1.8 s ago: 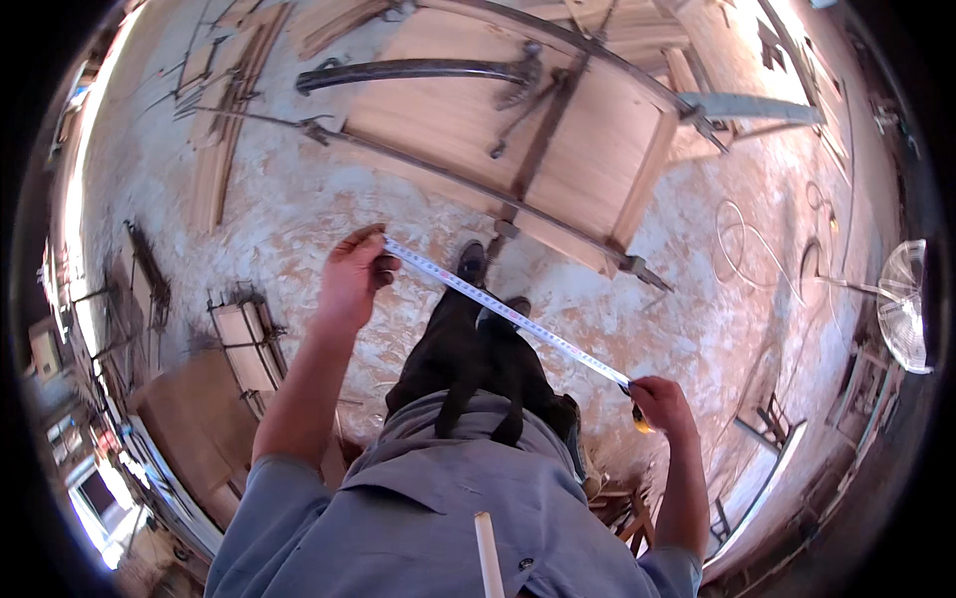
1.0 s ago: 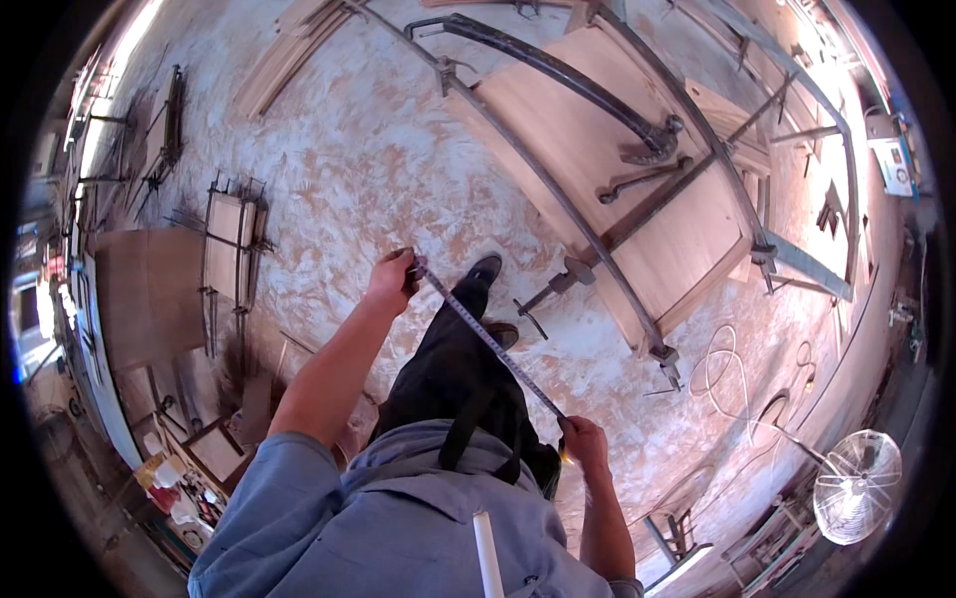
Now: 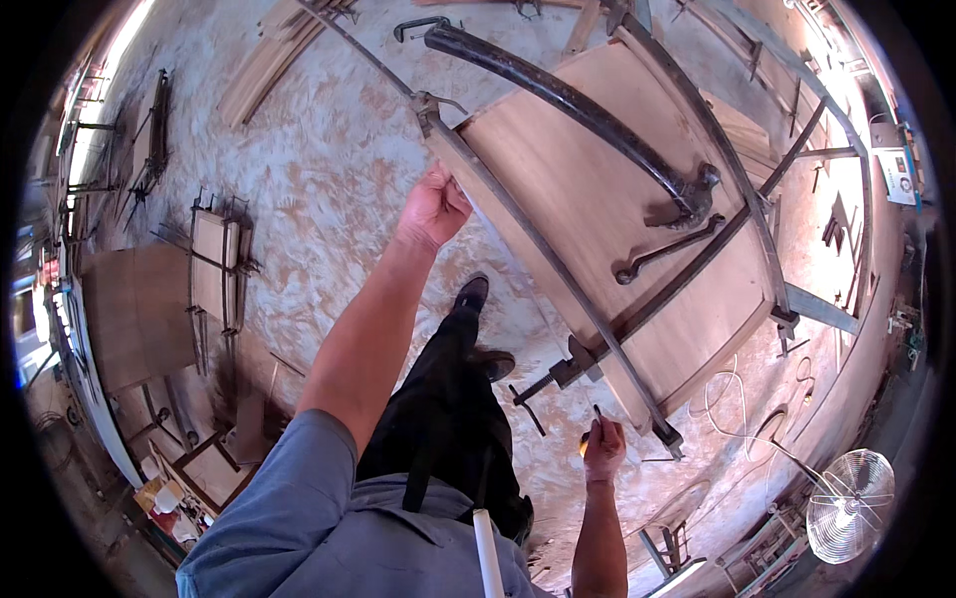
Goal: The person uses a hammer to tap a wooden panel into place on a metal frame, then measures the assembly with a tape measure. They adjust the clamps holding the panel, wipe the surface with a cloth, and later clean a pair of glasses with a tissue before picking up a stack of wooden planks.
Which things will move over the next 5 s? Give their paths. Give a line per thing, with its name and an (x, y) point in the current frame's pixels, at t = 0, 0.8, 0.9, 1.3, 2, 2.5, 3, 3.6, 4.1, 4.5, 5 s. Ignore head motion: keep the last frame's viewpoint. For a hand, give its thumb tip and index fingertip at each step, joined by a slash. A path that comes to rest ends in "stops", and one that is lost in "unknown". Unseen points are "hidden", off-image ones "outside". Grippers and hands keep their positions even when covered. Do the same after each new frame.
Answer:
yellow tape measure: (587, 446) (605, 425) (606, 427) (620, 435) (624, 430) (641, 421) (633, 387) (593, 434) (597, 466) (610, 470) (620, 468)
left hand: (448, 165)/(454, 158) (422, 156)/(452, 145) (409, 141)/(432, 131) (431, 114)/(439, 96) (400, 72)/(427, 63) (408, 65)/(427, 61) (401, 85)/(398, 83) (381, 92)/(382, 78) (361, 96)/(369, 83) (371, 99)/(381, 90) (388, 101)/(397, 94)
right hand: (595, 424)/(597, 421) (604, 412)/(607, 408) (601, 416)/(612, 409) (628, 411)/(633, 411) (652, 432)/(650, 430) (667, 436)/(664, 433) (674, 457)/(668, 456) (666, 439)/(660, 440) (663, 444)/(661, 452) stops

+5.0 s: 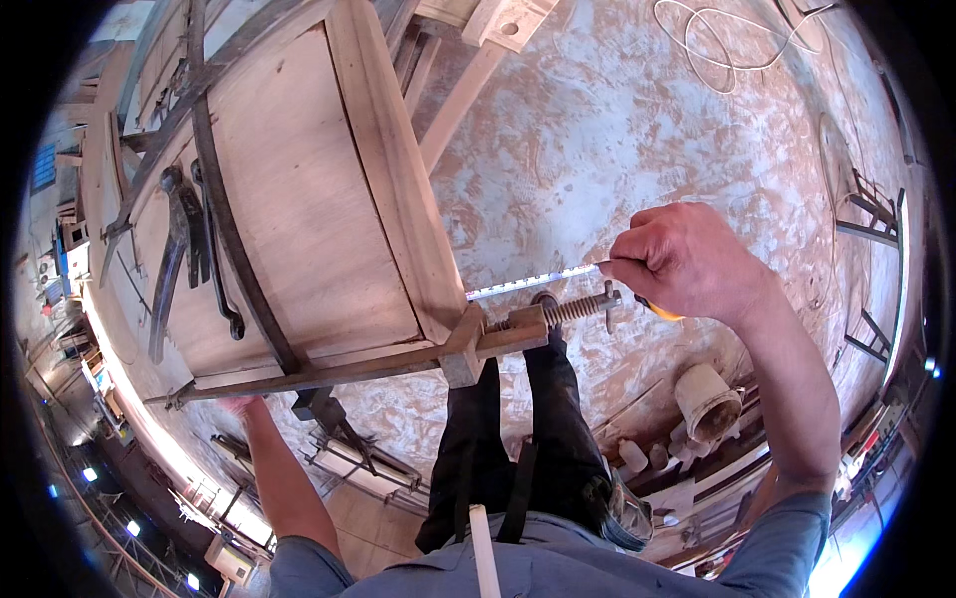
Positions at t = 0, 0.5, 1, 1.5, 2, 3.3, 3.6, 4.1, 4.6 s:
yellow tape measure: (662, 309) (666, 304) (624, 401) (556, 521) (579, 564) hidden hidden hidden hidden
left hand: (202, 377)/(207, 358) (208, 375)/(209, 355) (366, 388)/(374, 390) (521, 448)/(530, 427) (509, 429)/(502, 417) (461, 484)/(457, 465) (340, 416)/(324, 390) (372, 351)/(358, 320) (368, 362)/(357, 337)
right hand: (616, 270)/(645, 273) (616, 268)/(641, 270) (587, 389)/(596, 384) (596, 500)/(562, 484) (595, 565)/(592, 560) (649, 535)/(642, 531) (644, 491)/(644, 476) (638, 308)/(650, 275) (623, 276)/(612, 302)

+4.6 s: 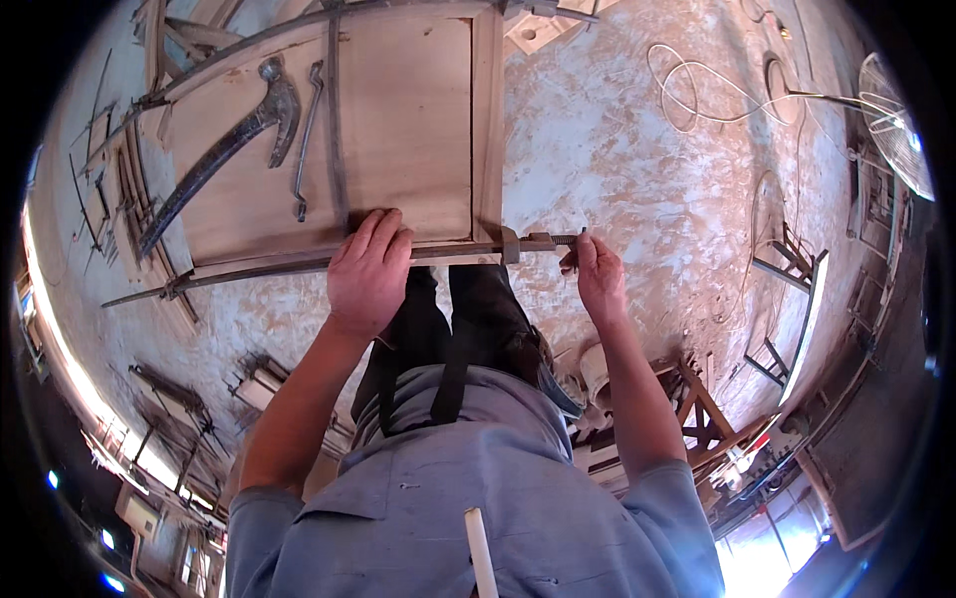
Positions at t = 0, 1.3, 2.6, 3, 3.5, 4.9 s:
left hand: (406, 256)/(405, 235) (414, 276)/(410, 243) (414, 272)/(414, 244) (403, 278)/(386, 239) (383, 296)/(357, 232) (386, 284)/(367, 230)
right hand: (583, 234)/(570, 252) outside/(588, 21) (616, 133)/(604, 131) (588, 272)/(600, 226) (572, 270)/(580, 235) (585, 252)/(585, 236)

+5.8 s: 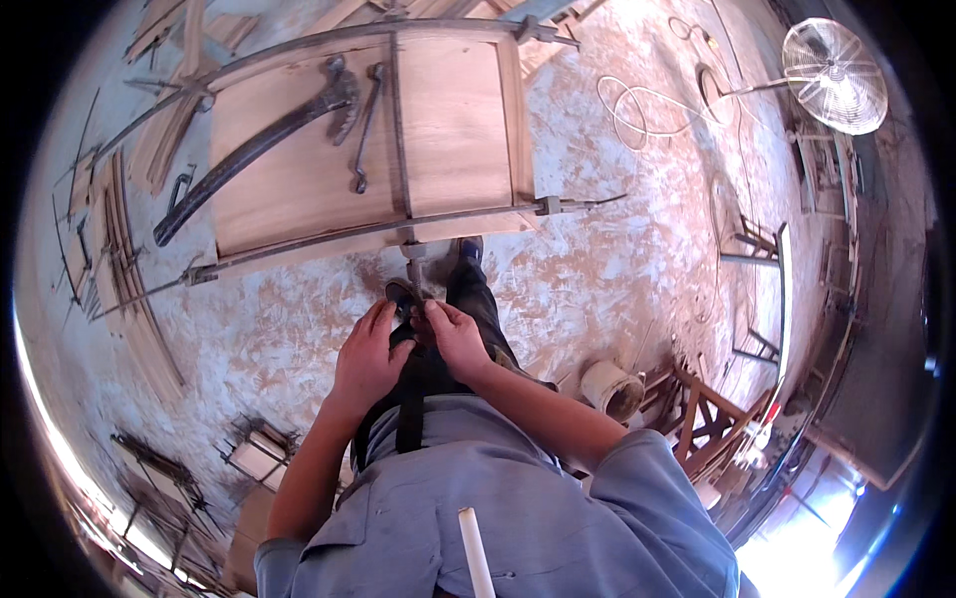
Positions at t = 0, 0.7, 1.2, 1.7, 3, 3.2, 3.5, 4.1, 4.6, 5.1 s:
claw hammer: (261, 142) (261, 142) (253, 156) (290, 127) (362, 165) (409, 194) (517, 341) (587, 487) (550, 509) (528, 588)
metal ring wrench: (366, 129) (366, 129) (366, 129) (372, 121) (476, 145) (510, 180) (573, 330) (563, 471) (557, 508) hidden
left hand: (407, 345)/(389, 303) (380, 285)/(370, 252) (294, 143)/(290, 119) (302, 138)/(292, 127) (384, 217)/(387, 165) (422, 253)/(408, 181) (496, 381)/(482, 320) (573, 485)/(573, 470) (529, 481)/(543, 457) (577, 456)/(588, 442)
right hand: (429, 304)/(416, 307) (431, 304)/(416, 316) (488, 306)/(477, 298) (365, 155)/(382, 154) (492, 96)/(479, 106) (529, 138)/(512, 144) (580, 293)/(562, 297) (620, 478)/(611, 476) (562, 522)/(559, 516) (540, 585)/(533, 588)

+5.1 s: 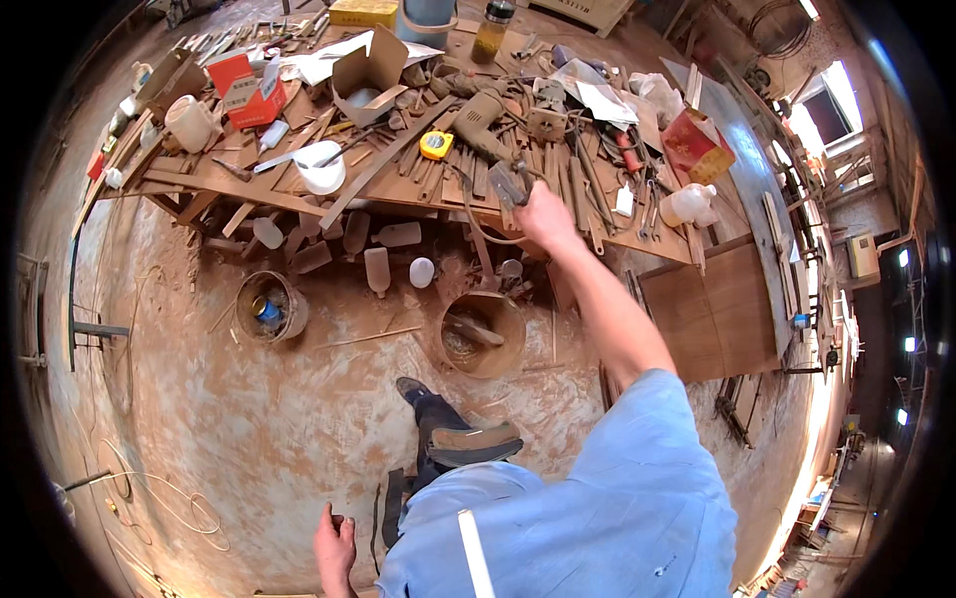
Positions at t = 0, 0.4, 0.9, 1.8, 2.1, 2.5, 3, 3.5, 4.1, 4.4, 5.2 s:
claw hammer: (541, 217) (593, 178) (573, 146) hidden hidden hidden hidden hidden hidden hidden hidden
wooden panel with bar clamps: outside outside outside outside outside outside outside outside outside (581, 597) (637, 507)
left hand: (349, 522)/(329, 506) (336, 519)/(317, 506) (367, 539)/(355, 536) outside outside outside outside outside outside (653, 557)/(639, 552) (660, 445)/(647, 442)
right hand: (518, 203)/(533, 201) (540, 155)/(551, 140) (557, 142)/(552, 125) (419, 229)/(428, 229) (289, 471)/(298, 461) outside outside outside outside outside (667, 558)/(655, 554)

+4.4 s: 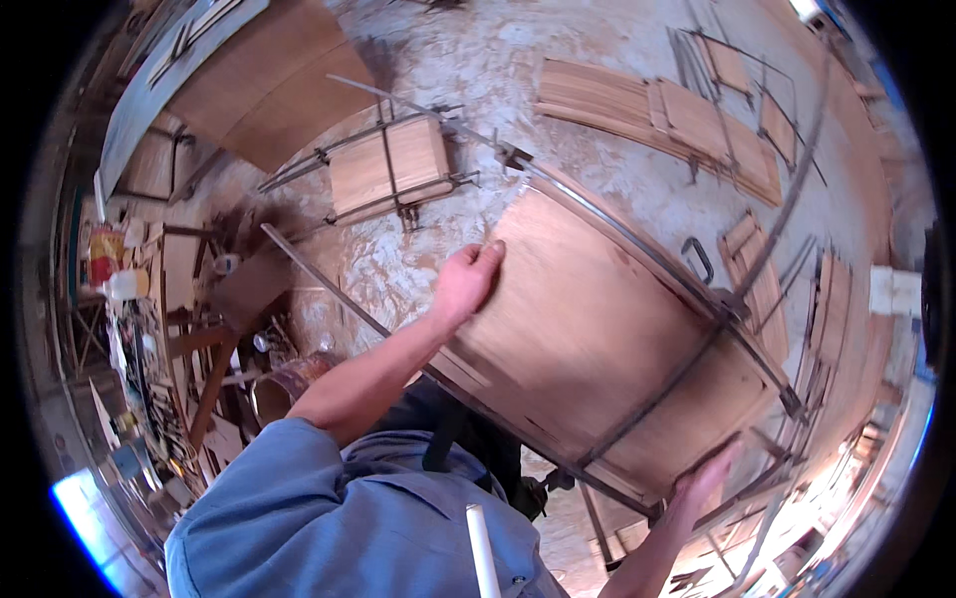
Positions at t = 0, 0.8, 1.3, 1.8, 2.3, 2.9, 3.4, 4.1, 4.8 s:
wooden panel with bar clamps: (597, 344) (471, 196) (418, 186) (405, 172) (398, 167) (399, 173) (391, 164) stops
left hand: (498, 246)/(494, 261) (362, 188)/(367, 201) (326, 187)/(336, 197) (314, 187)/(321, 191) (310, 184)/(317, 186) (312, 182)/(317, 187) (315, 200)/(306, 199) (388, 364)/(390, 343) (397, 389)/(403, 376)
right hand: (741, 441)/(727, 428) (592, 139)/(581, 160) (508, 140)/(503, 161) (469, 132)/(470, 152) (455, 124)/(454, 144) (441, 128)/(448, 141) (449, 118)/(457, 127) (440, 386)/(456, 380) (441, 419)/(452, 411)

